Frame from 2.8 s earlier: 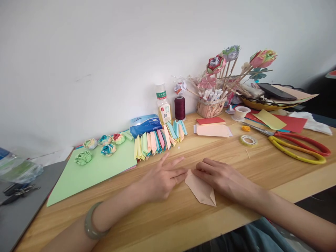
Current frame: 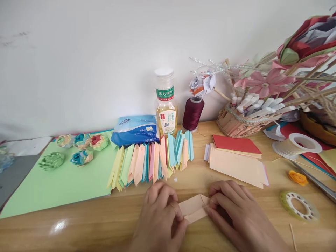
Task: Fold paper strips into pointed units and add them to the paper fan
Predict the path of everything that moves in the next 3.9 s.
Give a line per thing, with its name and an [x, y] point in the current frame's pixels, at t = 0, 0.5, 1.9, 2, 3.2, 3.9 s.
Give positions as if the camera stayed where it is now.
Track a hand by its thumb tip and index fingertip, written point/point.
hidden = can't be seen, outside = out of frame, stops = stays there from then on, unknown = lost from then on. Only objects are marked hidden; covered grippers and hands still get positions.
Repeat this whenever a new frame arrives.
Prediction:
peach paper strip with pointed ends: [193, 209] [194, 209] [206, 228] [206, 226] [199, 208] [199, 206]
left hand: [179, 215]/[179, 220] [191, 215]/[188, 212] [204, 237]/[195, 196] [207, 238]/[195, 195] [188, 209]/[191, 203] [187, 205]/[188, 212]
right hand: [209, 203]/[212, 211] [212, 204]/[213, 208] outside/[211, 249] outside/[211, 249] [220, 215]/[208, 207] [219, 209]/[218, 216]

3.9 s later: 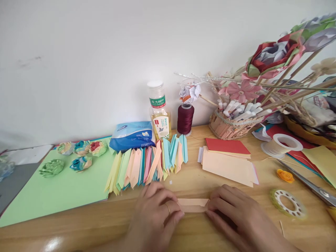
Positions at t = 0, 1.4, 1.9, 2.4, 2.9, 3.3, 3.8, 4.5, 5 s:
left hand: [180, 204]/[182, 212] [181, 206]/[190, 207] [182, 225]/[188, 210] [176, 227]/[183, 213] [186, 218]/[184, 216] [183, 206]/[184, 215] [176, 198]/[181, 206] [175, 198]/[181, 205] [181, 201]/[184, 204]
right hand: [211, 207]/[210, 215] [210, 204]/[204, 206] [235, 230]/[202, 208] [228, 221]/[201, 206] [215, 217]/[203, 214] [206, 203]/[204, 209] [202, 191]/[205, 197] [212, 188]/[209, 196] [206, 198]/[206, 207]

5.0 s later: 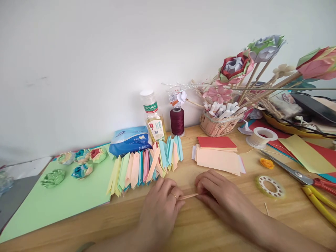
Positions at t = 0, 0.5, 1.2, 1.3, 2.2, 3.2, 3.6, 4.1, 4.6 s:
peach paper strip with pointed ends: [189, 197] [193, 211] [200, 212] [207, 196] [200, 215] [155, 154] [158, 143] [167, 144] [161, 131]
left hand: [179, 196]/[181, 198] [188, 207]/[188, 216] [187, 216]/[174, 226] [177, 202]/[171, 213] [185, 209]/[189, 234] [159, 187]/[168, 175] [155, 185]/[168, 181] [154, 151]/[161, 149] [158, 139]/[160, 133]
right hand: [200, 190]/[201, 197] [207, 214]/[198, 224] unknown

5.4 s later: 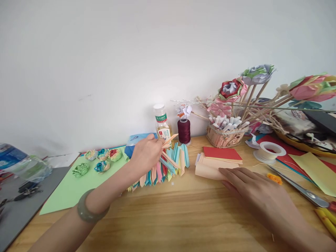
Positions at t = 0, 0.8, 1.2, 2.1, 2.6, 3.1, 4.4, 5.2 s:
peach paper strip with pointed ends: [168, 141] [168, 157] stops
peach rectangular paper strip: [215, 169] [192, 201] [188, 203] [191, 204] [190, 202] [191, 202] [189, 200] [192, 195]
left hand: [159, 146]/[159, 147] [188, 212]/[193, 205] [182, 215]/[187, 216] [173, 212]/[176, 212] [172, 208]/[176, 213] [176, 205]/[177, 212] [174, 221]/[175, 211] [171, 229]/[185, 213]
right hand: [234, 180]/[223, 172] [212, 212]/[199, 206] [211, 209]/[202, 213] [211, 201]/[211, 200] [210, 198]/[212, 202] [210, 199]/[211, 204] [215, 227]/[197, 204] [224, 220]/[206, 196]

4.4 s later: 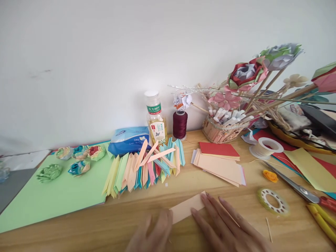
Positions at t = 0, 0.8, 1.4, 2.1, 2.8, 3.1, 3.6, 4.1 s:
peach rectangular paper strip: [187, 207] [189, 199] [197, 191] [194, 192] [197, 197] [203, 199] [200, 202] [204, 195]
left hand: [169, 228]/[170, 215] [165, 237]/[181, 216] [187, 216]/[202, 196] [162, 203]/[172, 191] [188, 199]/[191, 187] [192, 204]/[199, 194] [194, 206]/[194, 212] [195, 210]/[194, 212]
right hand: [215, 235]/[195, 209] [225, 227]/[204, 199] [232, 214]/[212, 198] [236, 211]/[212, 200] [208, 197]/[207, 201] [209, 200]/[212, 206] [212, 222]/[205, 213] [216, 209]/[213, 216]

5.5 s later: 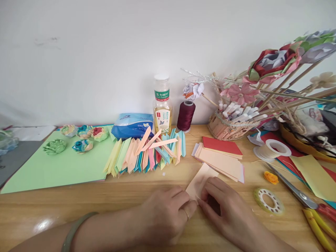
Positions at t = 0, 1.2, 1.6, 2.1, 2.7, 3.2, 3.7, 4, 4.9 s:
peach rectangular paper strip: [200, 184] [200, 184] [199, 197] [215, 221] [214, 224] [213, 224] [215, 225] [215, 225] [203, 189]
left hand: [186, 214]/[195, 207] [189, 207]/[189, 206] [188, 208]/[188, 206] [191, 204]/[194, 198] [190, 200]/[197, 196] [189, 200]/[198, 196] [190, 200]/[197, 197] [190, 198]/[197, 197] [192, 213]/[189, 215]
right hand: [204, 197]/[207, 206] [210, 199]/[203, 206] [207, 216]/[198, 221] [206, 189]/[203, 192] [211, 204]/[201, 200] [210, 204]/[200, 200] [222, 203]/[216, 211] [230, 217]/[225, 226] [209, 204]/[210, 212]

